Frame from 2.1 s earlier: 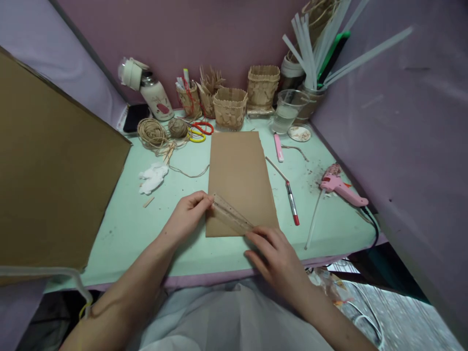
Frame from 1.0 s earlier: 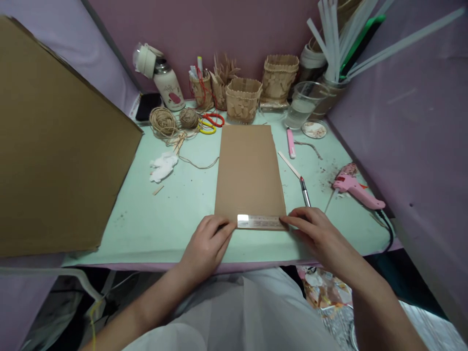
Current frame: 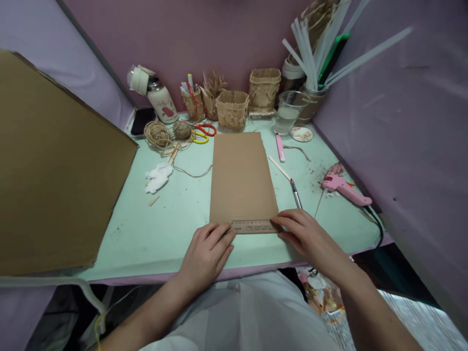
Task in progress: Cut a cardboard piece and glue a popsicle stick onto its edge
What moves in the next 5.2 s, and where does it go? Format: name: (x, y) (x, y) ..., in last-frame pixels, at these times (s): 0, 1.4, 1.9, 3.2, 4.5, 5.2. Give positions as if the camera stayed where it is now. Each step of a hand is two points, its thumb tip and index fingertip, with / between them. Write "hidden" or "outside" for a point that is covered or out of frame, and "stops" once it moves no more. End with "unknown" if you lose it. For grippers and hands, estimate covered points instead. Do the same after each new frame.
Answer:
clear plastic ruler: (255, 227) (250, 215) (249, 201) (258, 229) (256, 234) (259, 234)
left hand: (228, 245)/(236, 231) (230, 216)/(229, 224) (261, 243)/(268, 242) (272, 269)/(272, 245) (266, 265)/(268, 245) (270, 264)/(268, 241)
right hand: (280, 230)/(269, 222) (281, 209)/(274, 205) (251, 221)/(252, 198) (274, 232)/(264, 220) (275, 240)/(261, 227) (288, 238)/(282, 229)

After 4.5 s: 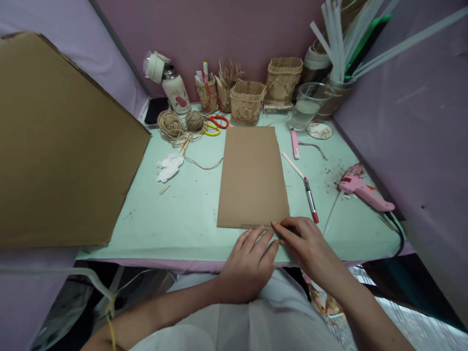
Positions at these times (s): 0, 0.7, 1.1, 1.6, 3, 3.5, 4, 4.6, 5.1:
red and silver pen: (311, 200) (311, 200) (311, 200) (311, 200) (283, 198) (264, 209) (260, 213) (259, 213) (256, 207)
left hand: (272, 261)/(277, 242) (277, 261)/(276, 238) (288, 267)/(277, 231) (287, 267)/(276, 230) (284, 270)/(276, 230) (283, 271)/(277, 236) stops
right hand: (284, 237)/(270, 224) (298, 237)/(292, 227) (300, 236)/(295, 228) (300, 235)/(294, 228) (269, 200)/(276, 200) (251, 208)/(253, 215) (246, 214)/(249, 219) (244, 214)/(246, 219) (241, 217)/(246, 216)

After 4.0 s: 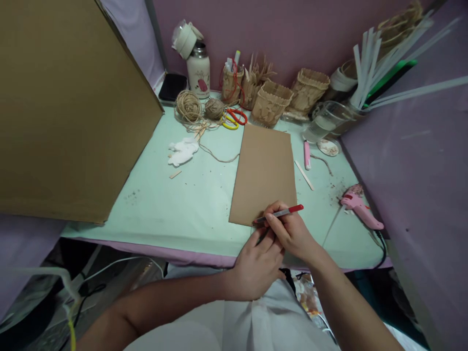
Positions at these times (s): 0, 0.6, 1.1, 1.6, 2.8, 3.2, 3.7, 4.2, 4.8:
red and silver pen: (279, 214) (277, 213) (275, 207) (272, 208) (269, 211) (269, 210) (269, 209) (332, 215) (329, 225)
right hand: (266, 212)/(266, 218) (264, 213)/(263, 218) (259, 214)/(264, 215) (257, 214)/(261, 216) (254, 217)/(259, 218) (254, 217)/(259, 218) (255, 215)/(260, 216) (311, 213)/(310, 216) (311, 226)/(311, 228)

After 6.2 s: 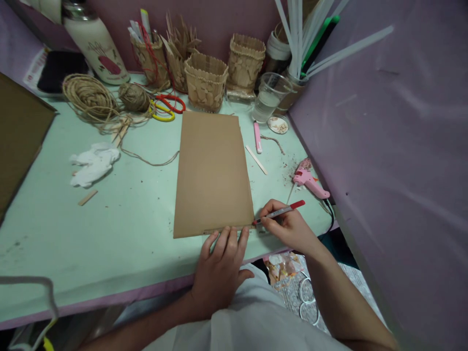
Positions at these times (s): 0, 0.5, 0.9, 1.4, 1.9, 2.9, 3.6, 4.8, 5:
clear plastic ruler: (233, 231) (232, 231) (232, 232) (233, 231) (233, 231) (232, 232) (230, 225) (227, 218) (227, 218)
red and silver pen: (279, 212) (278, 213) (279, 213) (279, 212) (279, 211) (278, 245) (275, 234) (272, 224) (272, 223)
left hand: (257, 269)/(247, 231) (256, 269)/(247, 230) (256, 267)/(247, 230) (254, 268)/(246, 230) (255, 268)/(246, 230) (254, 270)/(246, 232) (260, 269)/(249, 226) (256, 253)/(243, 214) (255, 252)/(242, 214)
right hand: (262, 218)/(262, 220) (261, 218)/(262, 221) (261, 218)/(261, 221) (260, 217)/(261, 220) (261, 217)/(262, 220) (263, 239)/(257, 226) (259, 229)/(255, 218) (257, 220)/(254, 209) (257, 220)/(255, 209)

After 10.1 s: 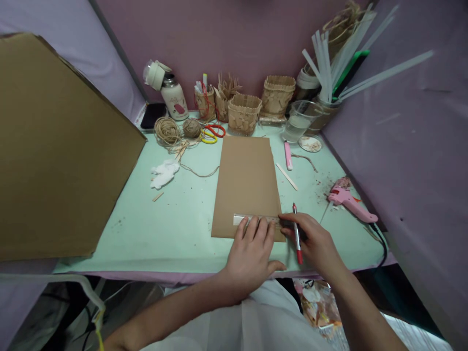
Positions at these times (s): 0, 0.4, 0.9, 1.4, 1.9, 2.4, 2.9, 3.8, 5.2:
red and silver pen: (297, 234) (298, 232) (300, 232) (300, 231) (300, 232) (301, 232) (300, 233) (299, 232) (290, 264)
right hand: (285, 228)/(281, 218) (286, 227)/(282, 216) (289, 226)/(284, 217) (290, 226)/(285, 217) (290, 227)/(284, 217) (290, 226)/(284, 216) (291, 226)/(284, 216) (290, 226)/(283, 217) (273, 256)/(276, 243)

